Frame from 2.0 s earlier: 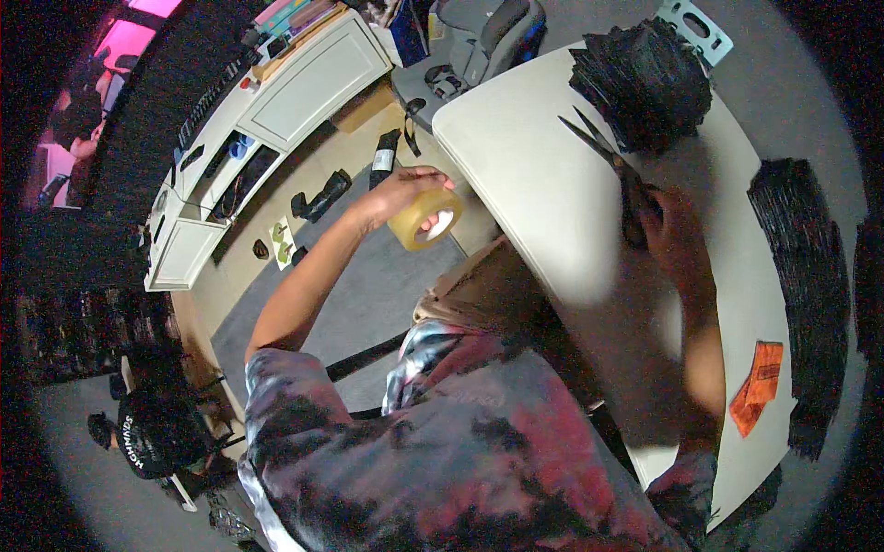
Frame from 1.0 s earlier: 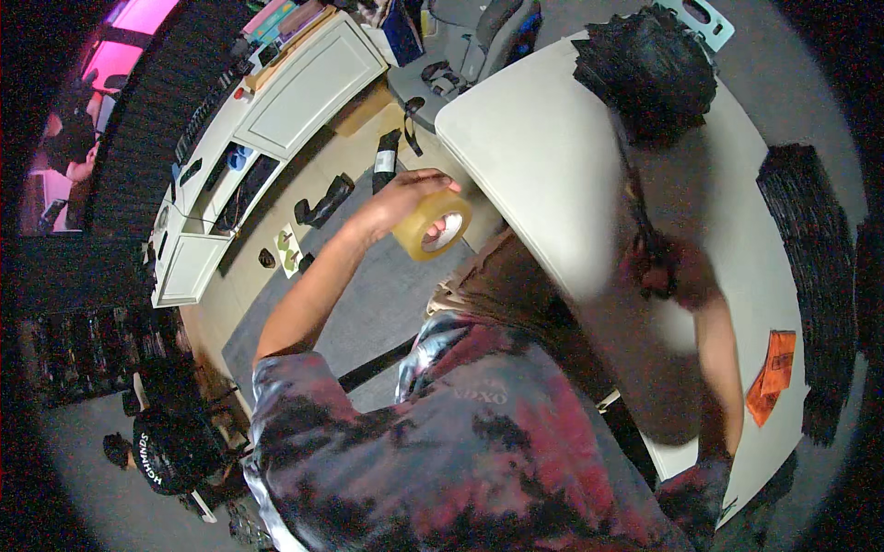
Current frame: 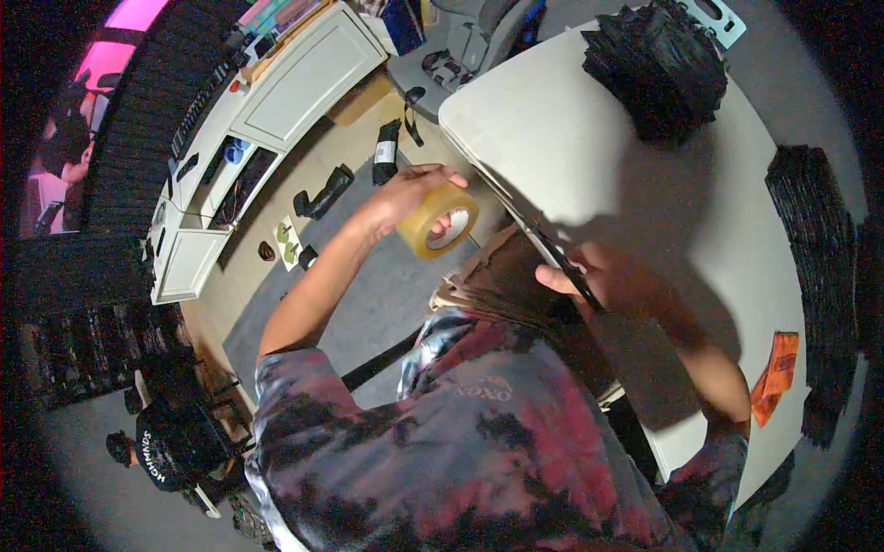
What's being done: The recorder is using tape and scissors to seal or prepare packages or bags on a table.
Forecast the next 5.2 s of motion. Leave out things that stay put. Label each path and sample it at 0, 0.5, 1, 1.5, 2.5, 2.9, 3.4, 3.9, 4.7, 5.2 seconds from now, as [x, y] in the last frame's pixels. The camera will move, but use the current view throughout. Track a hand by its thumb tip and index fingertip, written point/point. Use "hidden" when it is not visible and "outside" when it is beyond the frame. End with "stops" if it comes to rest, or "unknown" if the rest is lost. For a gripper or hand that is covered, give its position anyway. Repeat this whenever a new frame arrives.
roll of clear packing tape: [439, 222] [439, 221] [440, 222] [460, 231] [483, 252] [467, 240] [461, 241] stops
large black scissors: [532, 232] [520, 221] [522, 221] [616, 163] [638, 150] stops
left hand: [450, 169]/[461, 185] [449, 169]/[461, 185] [449, 171]/[462, 185] [477, 231]/[475, 209] [493, 249]/[499, 220] [478, 202]/[489, 202] [475, 201]/[487, 201] [475, 200]/[486, 203] [470, 196]/[483, 203] [470, 194]/[479, 207]
right hand: [533, 273]/[578, 301] [511, 259]/[566, 288] [513, 268]/[566, 292] [624, 238]/[654, 215] [517, 185]/[520, 186] [513, 170]/[518, 168] [512, 170]/[524, 167] [516, 168]/[529, 162] [499, 240]/[497, 179] [664, 193]/[665, 165]

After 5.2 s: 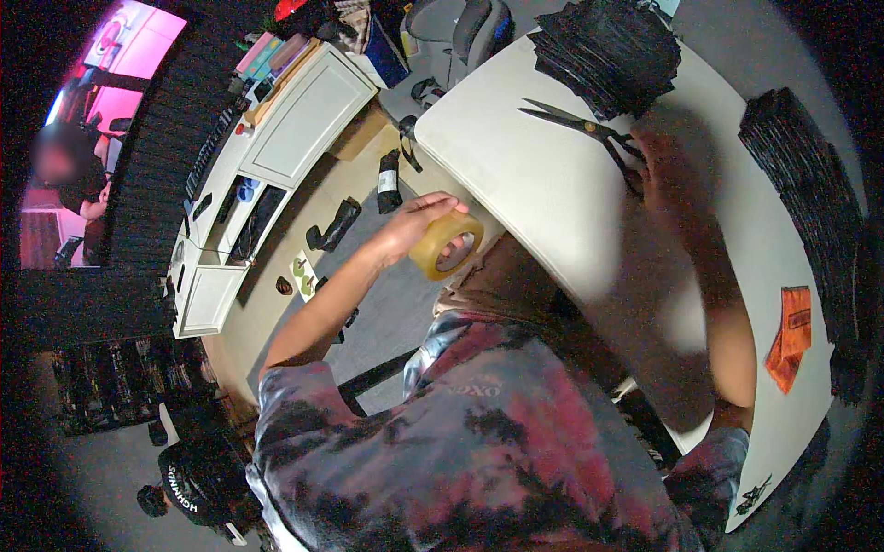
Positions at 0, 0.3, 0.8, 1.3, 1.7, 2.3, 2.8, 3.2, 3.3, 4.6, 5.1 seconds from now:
roll of clear packing tape: [447, 246] [450, 246] [454, 247] [451, 248] [451, 247] [454, 249] [455, 265] [474, 243] [468, 246] [465, 266] [464, 276]
large black scissors: [598, 131] [601, 132] [597, 219] [540, 265] [531, 247] [526, 240] [563, 238] [651, 162] [638, 156] [651, 153] [651, 153]
left hand: [453, 200]/[464, 212] [456, 201]/[466, 211] [460, 208]/[467, 212] [462, 207]/[468, 215] [463, 207]/[471, 216] [462, 206]/[471, 217] [466, 222]/[474, 231] [487, 269]/[485, 235] [491, 271]/[488, 235] [467, 243]/[477, 242] [468, 238]/[481, 245]
right hand: [640, 170]/[633, 141] [644, 177]/[639, 142] [619, 311]/[610, 295] [556, 314]/[572, 316] [535, 298]/[564, 301] [530, 299]/[562, 298] [586, 304]/[608, 286] [673, 206]/[677, 181] [655, 196]/[657, 168] [515, 201]/[527, 201] [516, 192]/[529, 190]

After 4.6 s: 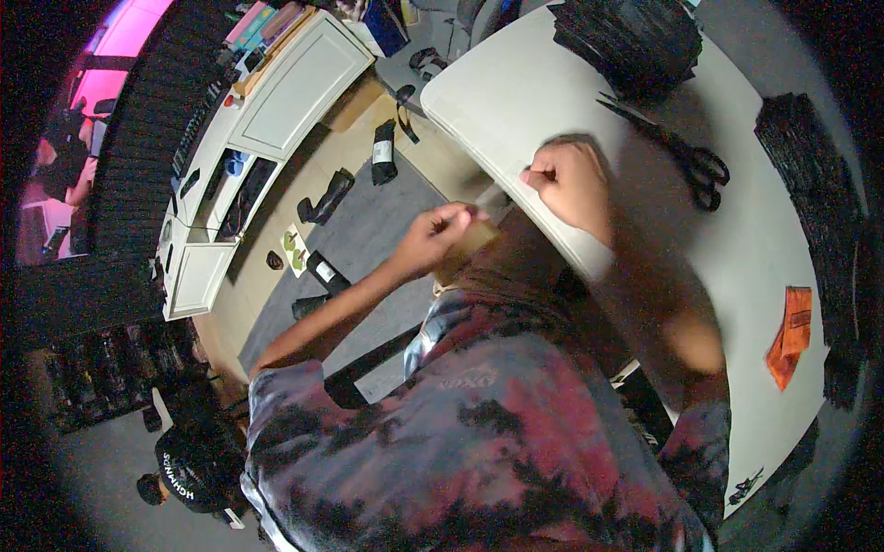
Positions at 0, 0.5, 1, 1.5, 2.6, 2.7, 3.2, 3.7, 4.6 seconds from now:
large black scissors: [668, 141] [668, 141] [668, 141] [668, 141] [668, 141] [668, 141] [664, 139] [656, 155] [587, 265]
right hand: [525, 179]/[539, 180] [525, 170]/[539, 168] [527, 165]/[542, 164] [531, 208]/[523, 177] [550, 251]/[538, 196] [592, 225]/[581, 183] [703, 167]/[695, 140] [685, 201]/[677, 184] [571, 298]/[591, 323]

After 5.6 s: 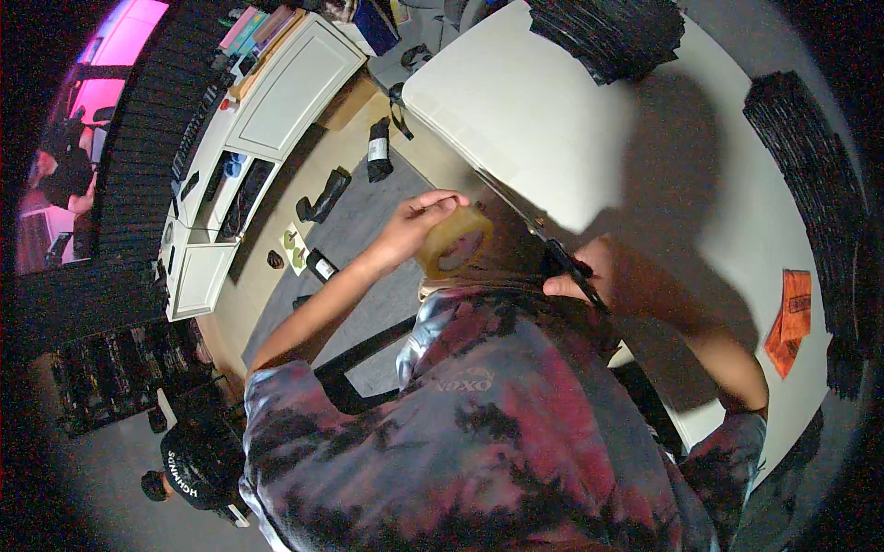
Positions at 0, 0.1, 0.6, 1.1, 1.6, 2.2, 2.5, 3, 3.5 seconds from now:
roll of clear packing tape: [456, 241] [453, 245] [473, 249] [489, 261] [481, 274] [475, 263] stops
large black scissors: [547, 240] [555, 250] [676, 142] [687, 146] stops
left hand: [453, 205]/[464, 206] [450, 204]/[462, 205] [470, 226]/[480, 210] [491, 258]/[498, 220] [492, 266]/[498, 243] [482, 230]/[497, 230] stops
right hand: [548, 291]/[591, 296] [558, 299]/[594, 296] [687, 195]/[709, 180] [545, 207]/[550, 198] [516, 226]/[527, 226] [543, 181]/[556, 187] [543, 182]/[556, 183] [572, 192]/[581, 175] [537, 276]/[535, 210]

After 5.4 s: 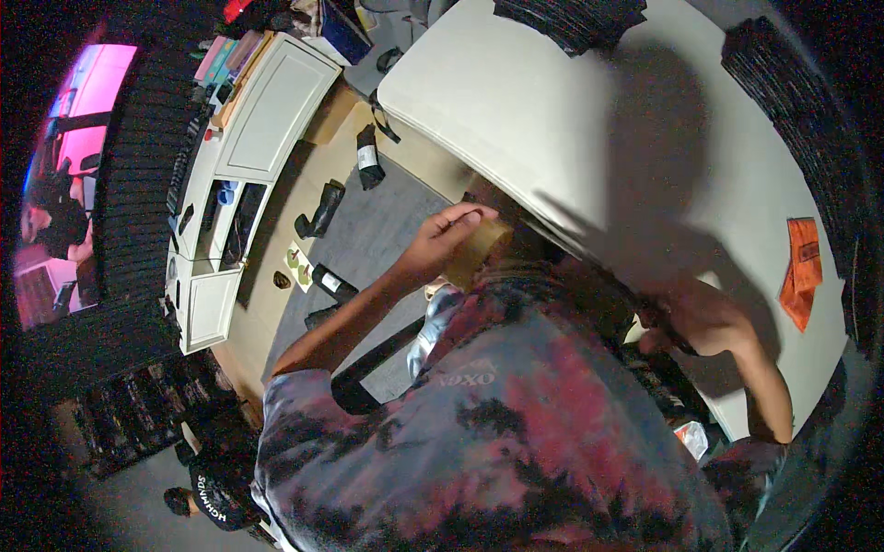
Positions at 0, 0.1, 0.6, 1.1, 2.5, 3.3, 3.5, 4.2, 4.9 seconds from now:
roll of clear packing tape: [477, 251] [479, 252] [479, 251] [479, 252] [484, 262] [525, 263] [519, 274] stops
large black scissors: [601, 270] [596, 267] [576, 248] [573, 240] [616, 212] [660, 152] stops
left hand: [477, 219]/[493, 218] [477, 218]/[492, 218] [477, 219]/[494, 217] [479, 219]/[496, 219] [489, 231]/[505, 231] [525, 275]/[546, 253] [527, 275]/[547, 253] [535, 299]/[558, 252] [539, 268]/[556, 237]
right hand: [639, 322]/[647, 306] [625, 337]/[637, 318] [594, 306]/[616, 304] [584, 303]/[603, 295] [632, 291]/[648, 257] [650, 225]/[659, 214] [583, 241]/[596, 237] [562, 252]/[574, 257] [579, 200]/[599, 213]

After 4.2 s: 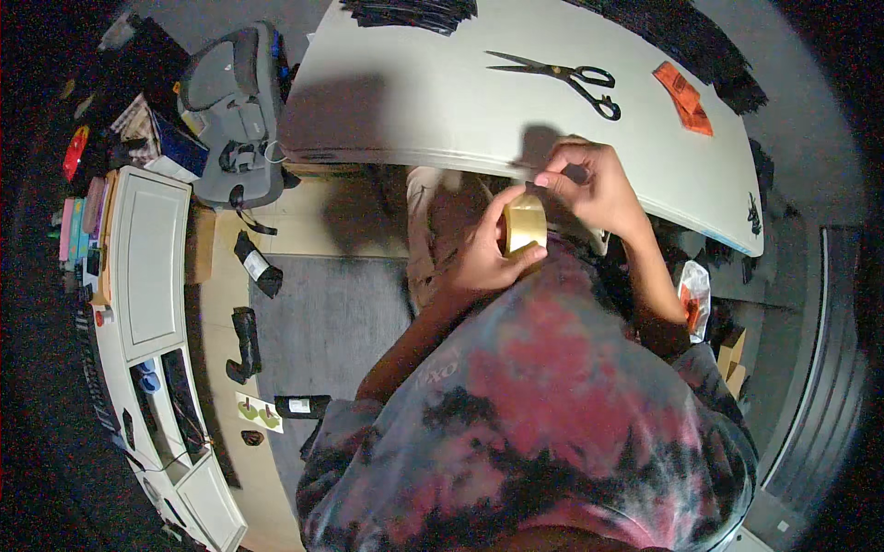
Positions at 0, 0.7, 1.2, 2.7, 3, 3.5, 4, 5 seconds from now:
roll of clear packing tape: [525, 228] [510, 235] stops
large black scissors: [561, 72] [561, 72] [561, 72] [561, 72] [564, 76] [582, 77] [613, 157] [590, 186]
left hand: [541, 242]/[528, 194] [521, 219]/[513, 189] [519, 216]/[500, 179] [517, 215]/[505, 180] [517, 215]/[508, 182] unknown
right hand: [541, 185]/[551, 183] [516, 144]/[534, 147] [512, 141]/[533, 146] [595, 116]/[591, 101] [611, 102]/[588, 73] [621, 118]/[616, 106] [691, 197]/[642, 185] [640, 216]/[615, 194]

